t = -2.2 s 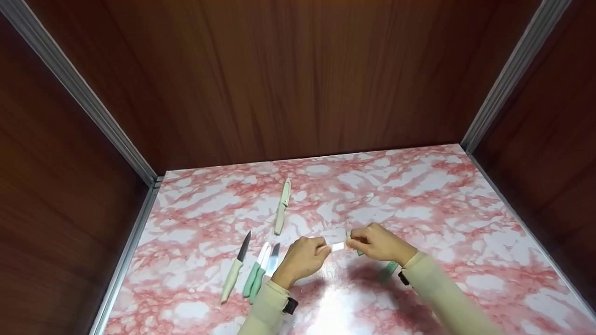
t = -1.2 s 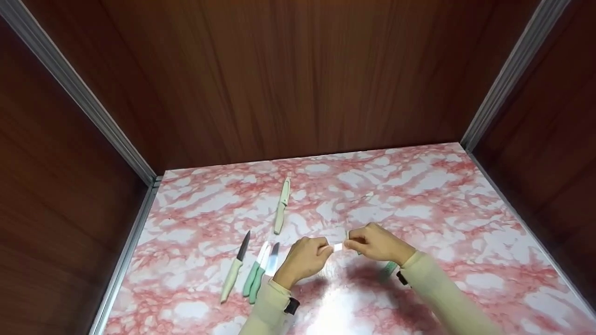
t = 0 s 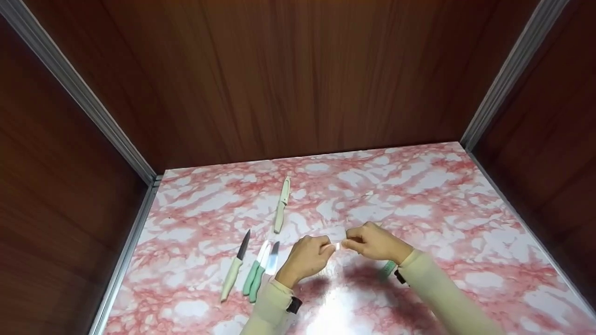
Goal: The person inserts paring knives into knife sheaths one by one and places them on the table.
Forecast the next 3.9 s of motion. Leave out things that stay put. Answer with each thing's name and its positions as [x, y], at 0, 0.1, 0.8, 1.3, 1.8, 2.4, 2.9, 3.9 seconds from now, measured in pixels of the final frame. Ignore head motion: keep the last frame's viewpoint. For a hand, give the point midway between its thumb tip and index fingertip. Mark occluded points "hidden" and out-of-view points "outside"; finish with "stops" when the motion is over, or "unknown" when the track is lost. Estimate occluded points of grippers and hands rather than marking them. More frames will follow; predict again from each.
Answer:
small pink paring knife: [332, 248] [332, 247] [332, 246] [333, 245] [330, 245] [311, 225] [298, 212] [296, 205]
small pink knife sheath: [349, 245] [349, 244] [348, 244] [347, 242] [344, 240] [325, 216] [302, 202] [297, 195]
left hand: [333, 248] [334, 248] [335, 247] [337, 248] [333, 247] [315, 224] [302, 211] [300, 208]
right hand: [354, 243] [354, 243] [353, 242] [354, 241] [358, 234] [373, 238] [383, 252] [387, 263]

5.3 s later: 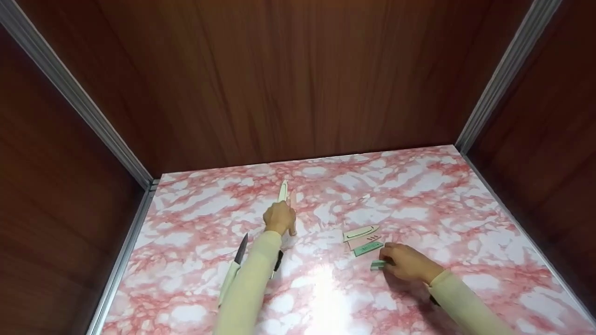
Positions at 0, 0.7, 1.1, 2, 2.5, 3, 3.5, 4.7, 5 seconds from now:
green-handled paring knife: [254, 269] [254, 269] [254, 269] [251, 266] [253, 247] [293, 237] [321, 242] [323, 247] [324, 248]
green knife sheath: [381, 265] [384, 256] [386, 254] [395, 252] [385, 247] [374, 238] [368, 233] [359, 240] [359, 241]
left hand: [295, 208] [265, 245] [257, 266] [255, 269] [258, 246] [298, 236] [325, 242] [329, 246] [329, 248]
right hand: [386, 262] [388, 254] [391, 252] [398, 251] [391, 246] [374, 237] [367, 231] [358, 237] [357, 238]

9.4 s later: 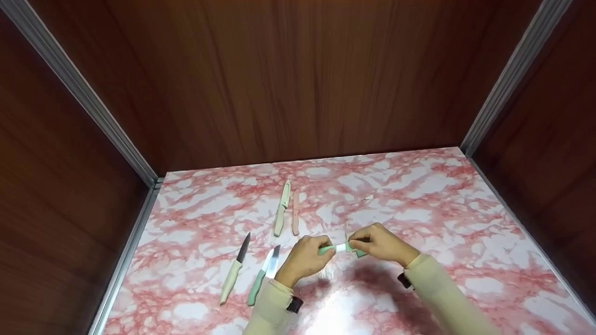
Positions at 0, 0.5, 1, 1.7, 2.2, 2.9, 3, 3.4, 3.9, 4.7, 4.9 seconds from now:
green-handled paring knife: [332, 248] [332, 248] [333, 249] [334, 248] [335, 250] [336, 249] [336, 250] [333, 251] [308, 229] [310, 211] [309, 209]
green knife sheath: [354, 247] [352, 246] [352, 247] [352, 247] [350, 249] [350, 248] [350, 248] [348, 249] [324, 218] [316, 201] [314, 199]
left hand: [338, 249] [339, 249] [340, 249] [341, 249] [341, 250] [342, 250] [342, 251] [337, 254] [313, 231] [314, 211] [314, 209]
right hand: [352, 243] [351, 243] [351, 245] [349, 245] [347, 246] [348, 246] [349, 246] [352, 244] [371, 237] [376, 249] [376, 250]

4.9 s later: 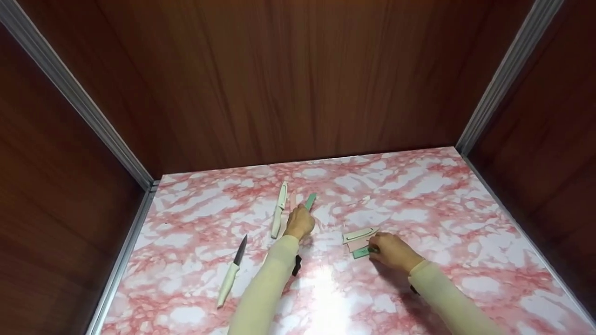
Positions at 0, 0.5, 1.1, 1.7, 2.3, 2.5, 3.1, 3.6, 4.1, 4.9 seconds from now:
green-handled paring knife: [259, 276] [259, 276] [259, 276] [259, 276] [259, 276] [259, 276] [259, 276] [254, 267] [269, 253] [310, 251]
green knife sheath: [363, 252] [364, 253] [364, 254] [364, 254] [367, 244] [369, 241] [370, 240] [370, 239] [366, 238] [359, 243]
left hand: [311, 211] [314, 214] [316, 216] [306, 211] [275, 251] [264, 263] [261, 278] [256, 268] [275, 252] [313, 254]
right hand: [373, 250] [374, 251] [375, 252] [374, 254] [373, 245] [373, 242] [375, 240] [376, 237] [373, 237] [366, 240]

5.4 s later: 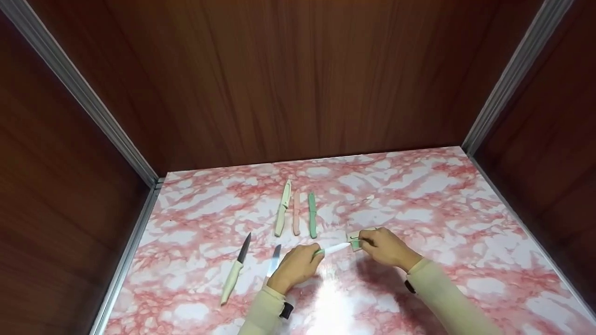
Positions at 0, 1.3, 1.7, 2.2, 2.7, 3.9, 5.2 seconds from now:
green-handled paring knife: [321, 251] [325, 253] [326, 254] [328, 253] [328, 254] [331, 254] [333, 254]
left hand: [325, 254] [328, 255] [329, 255] [332, 255] [333, 255] stops

